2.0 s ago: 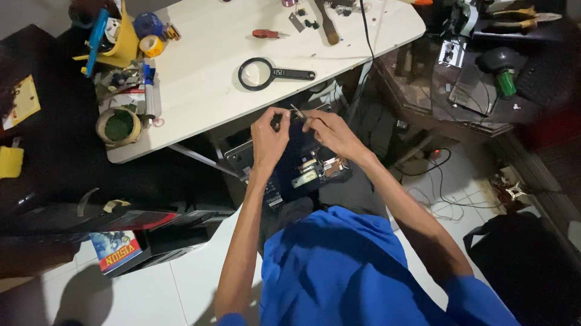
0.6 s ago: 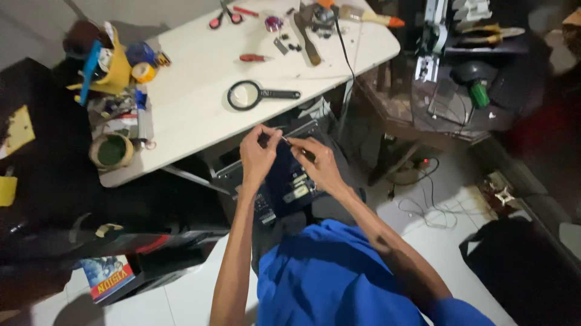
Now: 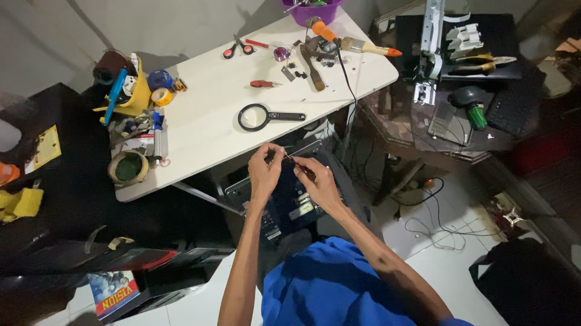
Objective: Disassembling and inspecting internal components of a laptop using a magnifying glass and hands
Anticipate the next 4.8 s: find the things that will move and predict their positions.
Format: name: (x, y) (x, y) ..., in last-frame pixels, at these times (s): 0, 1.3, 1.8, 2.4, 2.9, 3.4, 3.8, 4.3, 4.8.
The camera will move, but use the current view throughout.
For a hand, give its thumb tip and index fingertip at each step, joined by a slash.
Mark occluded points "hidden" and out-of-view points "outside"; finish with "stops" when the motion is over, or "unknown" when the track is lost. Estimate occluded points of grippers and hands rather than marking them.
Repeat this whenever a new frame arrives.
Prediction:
small orange-handled screwdriver: (298, 164) (312, 170) (314, 193) (312, 199) (302, 198) hidden hidden hidden hidden
left hand: (282, 150)/(284, 154) (286, 164)/(288, 158) (288, 176)/(285, 159) stops
right hand: (298, 170)/(294, 159) (311, 179)/(305, 166) (313, 197)/(307, 190) (307, 201)/(303, 195) (303, 201)/(303, 199) (300, 200)/(307, 200) (302, 200)/(308, 196) (310, 203)/(304, 193) (307, 200)/(308, 198)

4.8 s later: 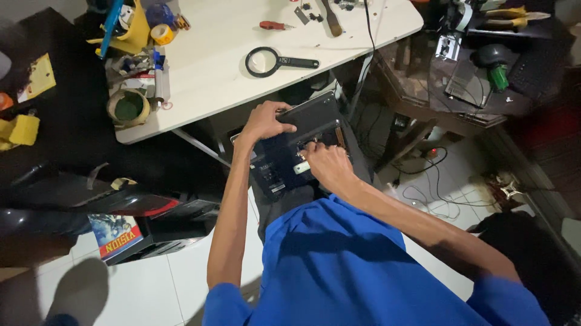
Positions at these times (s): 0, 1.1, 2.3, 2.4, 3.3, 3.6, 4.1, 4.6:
left hand: (296, 130)/(294, 111) (295, 130)/(294, 112) (295, 132)/(294, 112) (295, 132)/(294, 111) (295, 131)/(294, 113) (296, 126)/(294, 114) (295, 117)/(290, 112) (302, 115)/(294, 114)

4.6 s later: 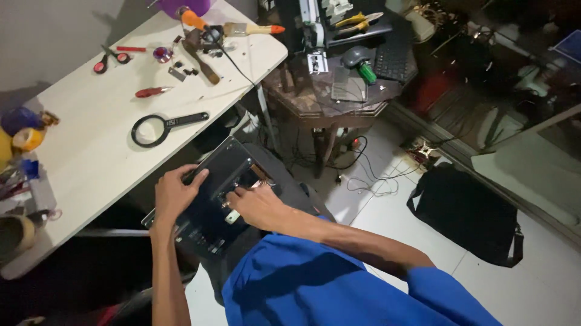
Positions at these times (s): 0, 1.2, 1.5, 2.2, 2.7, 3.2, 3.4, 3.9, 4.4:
small orange-handled screwdriver: hidden hidden hidden (401, 81) (356, 103) (274, 147) (264, 150) (261, 152) (249, 186)
L-shaped laptop cover panel: (350, 86) (346, 89) (345, 87) (368, 86) (324, 100) (243, 160) (231, 166) (231, 170) (226, 171)
left hand: (206, 168)/(200, 168) (210, 167)/(201, 169) (209, 168)/(202, 169) (207, 170)/(201, 170) (209, 168)/(202, 166) (211, 170)/(209, 170) (205, 172)/(201, 178) (208, 171)/(203, 177) (204, 171)/(198, 181)
right hand: (243, 205)/(235, 198) (367, 90)/(369, 93) (361, 94)/(365, 92) (392, 77)/(399, 73) (346, 109)/(351, 106) (270, 158)/(268, 149) (257, 162)/(256, 153) (259, 159)/(254, 155) (245, 186)/(243, 182)

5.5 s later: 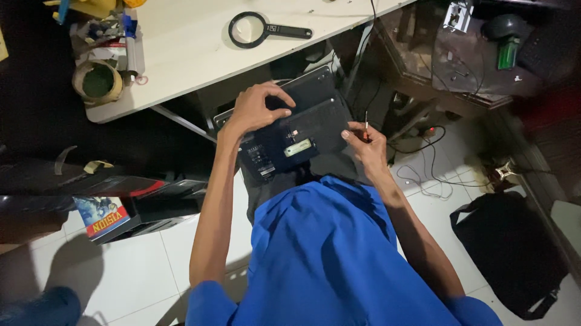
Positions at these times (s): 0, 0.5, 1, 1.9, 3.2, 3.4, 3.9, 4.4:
small orange-handled screwdriver: (366, 129) (363, 134) (366, 126) (368, 126) (346, 125) (342, 134) (340, 132) (337, 131)
left hand: (292, 114)/(293, 105) (292, 116)/(293, 109) (294, 116)/(292, 108) (297, 112)/(293, 107) (296, 114)/(294, 106) (296, 120)/(293, 105) (297, 135)/(292, 104) (294, 146)/(294, 116)
right hand: (343, 134)/(349, 127) (340, 138)/(345, 131) (344, 128)/(349, 124) (344, 127)/(350, 124) (314, 144)/(345, 113) (316, 153)/(346, 123) (313, 156)/(343, 123) (312, 150)/(343, 122)

